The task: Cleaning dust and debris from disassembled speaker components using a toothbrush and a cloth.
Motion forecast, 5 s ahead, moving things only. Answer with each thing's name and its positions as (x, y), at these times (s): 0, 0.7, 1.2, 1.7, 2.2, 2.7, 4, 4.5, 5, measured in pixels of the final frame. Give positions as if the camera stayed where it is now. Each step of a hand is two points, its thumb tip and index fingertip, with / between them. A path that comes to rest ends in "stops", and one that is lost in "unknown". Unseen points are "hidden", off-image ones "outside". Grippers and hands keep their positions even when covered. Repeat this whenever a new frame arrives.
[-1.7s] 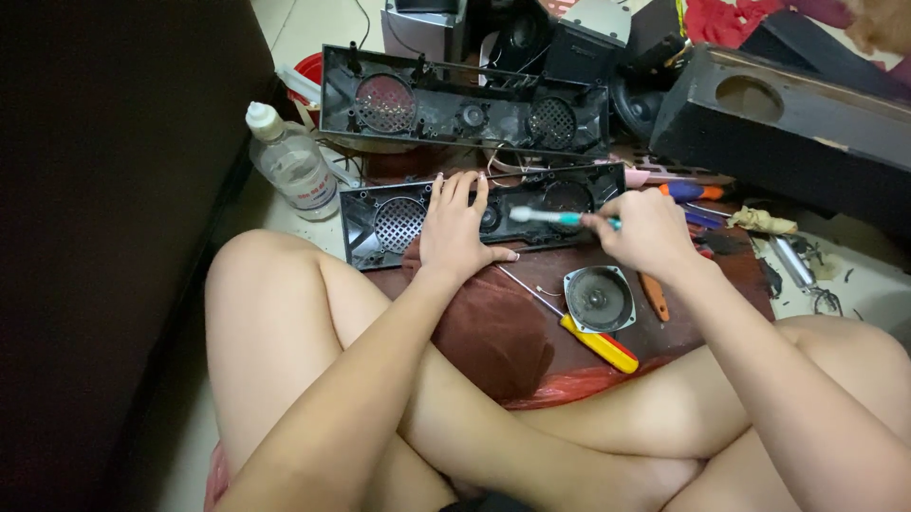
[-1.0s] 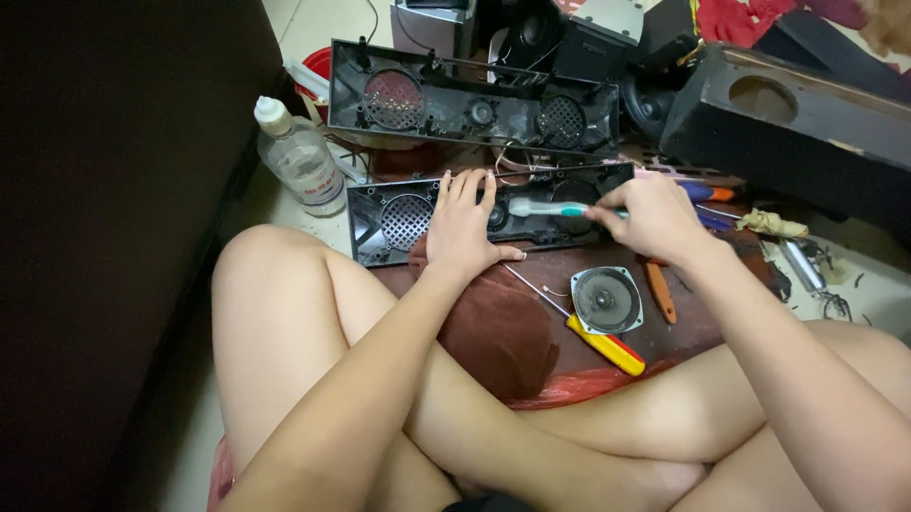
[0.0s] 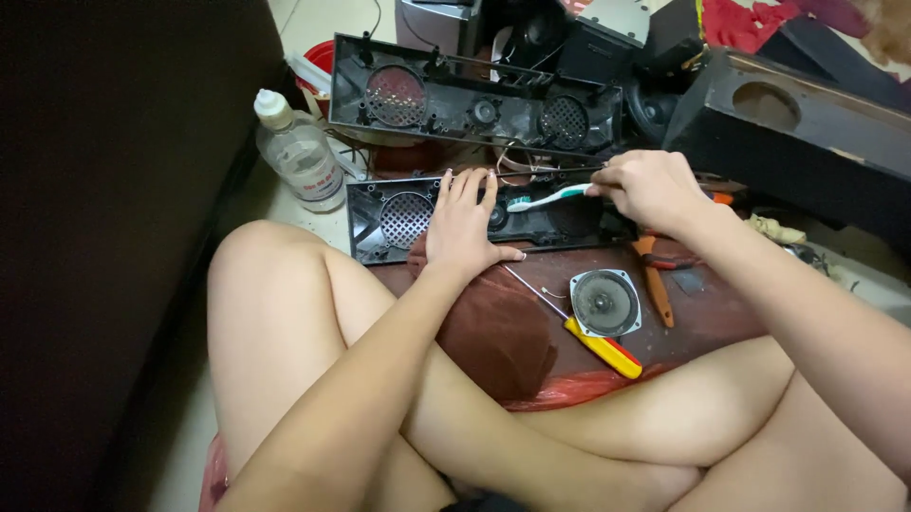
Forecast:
white and teal toothbrush: (567, 193) (590, 209) (591, 187) (597, 218) (591, 214) (567, 191) (652, 209) (629, 231) (611, 221)
right hand: (600, 190)/(600, 181) (626, 204)/(627, 201) (622, 189)/(631, 192) (625, 216)/(636, 216) (616, 213)/(620, 209) (596, 188)/(596, 179) (675, 216)/(692, 218) (657, 235)/(657, 231) (636, 233)/(641, 236)

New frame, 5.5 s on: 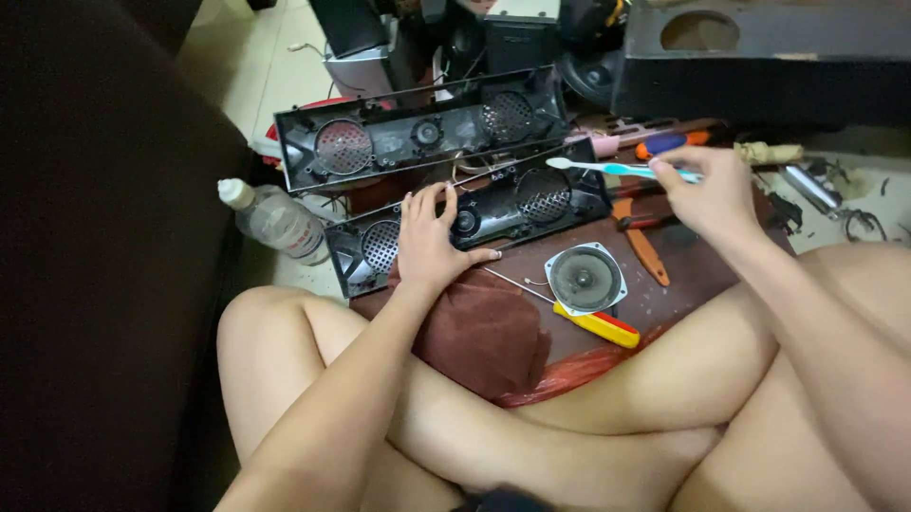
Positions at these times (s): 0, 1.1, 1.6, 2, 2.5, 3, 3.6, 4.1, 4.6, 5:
white and teal toothbrush: (619, 169) (593, 168) (620, 163) (591, 178) (593, 175) (604, 174) (644, 213) outside outside outside
left hand: (493, 255)/(451, 187) (493, 266)/(456, 190) (493, 266)/(456, 188) (493, 264)/(454, 189) (493, 264)/(454, 188) (490, 263)/(451, 189) (491, 264)/(449, 189) (610, 183)/(600, 145) outside outside
right hand: (660, 167)/(662, 158) (629, 157)/(638, 153) (653, 162)/(653, 155) (634, 174)/(631, 165) (637, 168)/(633, 162) (640, 180)/(639, 171) (696, 204)/(689, 215) outside outside outside

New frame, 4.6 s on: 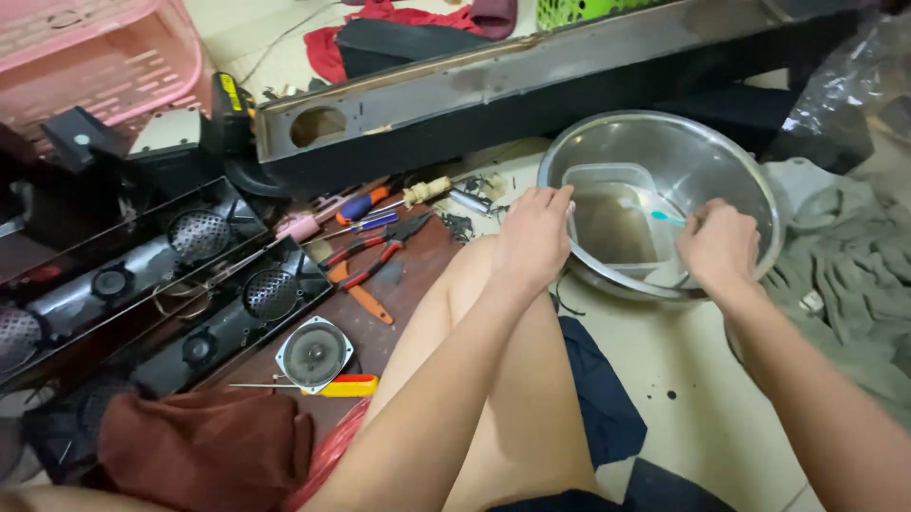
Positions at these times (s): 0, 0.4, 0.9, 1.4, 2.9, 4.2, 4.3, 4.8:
white and teal toothbrush: (663, 218) (666, 217) (672, 219) (700, 219) (648, 174) (364, 320) (371, 329) (367, 319)
left hand: (565, 218)/(568, 192) (554, 234)/(552, 213) (558, 233)/(550, 224) (551, 237)/(542, 222) (354, 324)/(327, 294) (340, 397)/(298, 350) stops
right hand: (697, 237)/(697, 235) (693, 234)/(701, 238) (699, 231)/(703, 249) (726, 235)/(722, 238) (666, 207)/(655, 203) (372, 324)/(408, 313) (374, 328)/(412, 317) (372, 325)/(410, 308)

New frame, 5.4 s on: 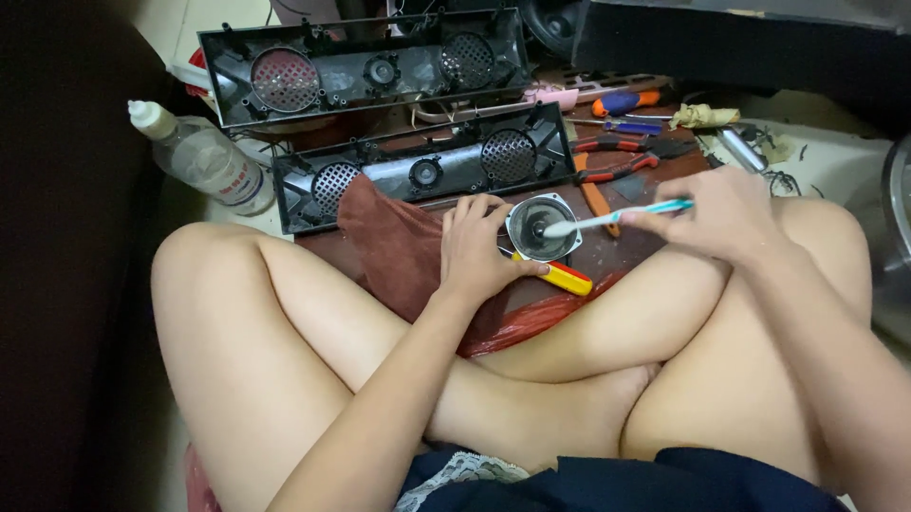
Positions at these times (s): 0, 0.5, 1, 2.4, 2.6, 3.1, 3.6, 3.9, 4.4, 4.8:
white and teal toothbrush: (618, 218) (612, 202) (593, 219) (580, 214) (579, 211) (578, 223) (582, 222) (595, 229) (627, 221) (630, 217)
right hand: (624, 220)/(665, 217) (621, 208)/(660, 203) (605, 222)/(648, 221) (593, 224)/(638, 222) (594, 219)/(638, 221) (593, 226)/(642, 224) (593, 222)/(644, 222) (607, 230)/(645, 225) (639, 227)/(678, 208) (643, 219)/(681, 203)

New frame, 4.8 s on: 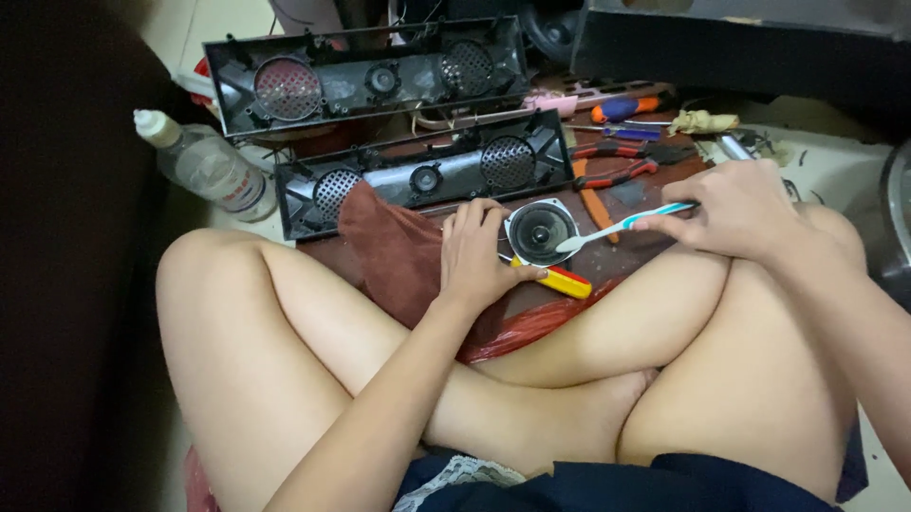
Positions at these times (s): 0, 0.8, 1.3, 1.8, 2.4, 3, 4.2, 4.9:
white and teal toothbrush: (628, 223) outside outside outside outside outside outside (621, 210)
small metal-framed speaker driver: (541, 233) (606, 245) (606, 245) (606, 245) (606, 245) (606, 245) (606, 245) (560, 242)
left hand: (540, 273)/(511, 220) (856, 196)/(830, 196) (742, 212)/(701, 250) (715, 215)/(673, 254) (693, 227)/(664, 269) (731, 151)/(757, 165) (635, 151)/(616, 171) (568, 281)/(530, 213)
right hand: (641, 225)/(678, 209) outside outside outside outside outside outside (644, 209)/(647, 205)

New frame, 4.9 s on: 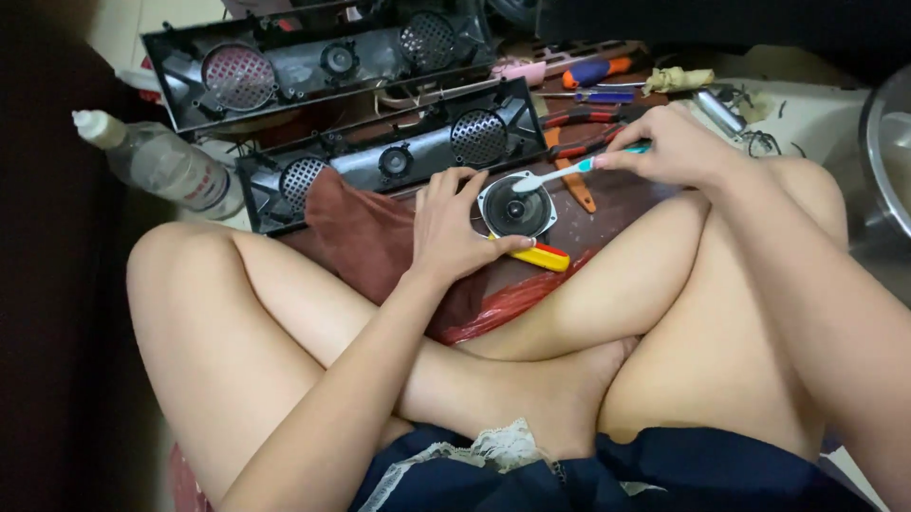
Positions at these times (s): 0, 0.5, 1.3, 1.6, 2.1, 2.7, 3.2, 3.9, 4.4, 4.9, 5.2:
white and teal toothbrush: (585, 166) (598, 183) (594, 178) (597, 180) (601, 200) (588, 171) (613, 146) (562, 193) (568, 176) (579, 206) (606, 199)
left hand: (529, 247)/(486, 177) (530, 257)/(502, 198) (556, 235)/(507, 173) (556, 234)/(508, 174) (553, 231)/(505, 175) (555, 237)/(509, 173) (552, 239)/(493, 168) (548, 241)/(484, 167) (481, 190)/(442, 157) (470, 197)/(453, 174) (481, 212)/(467, 176)
right hand: (608, 163)/(612, 159) (618, 175)/(630, 170) (615, 179)/(636, 178) (617, 178)/(638, 178) (619, 192)/(641, 186) (606, 169)/(627, 168) (629, 146)/(646, 145) (580, 185)/(598, 181) (582, 181)/(601, 178) (601, 201)/(611, 198) (625, 201)/(636, 186)

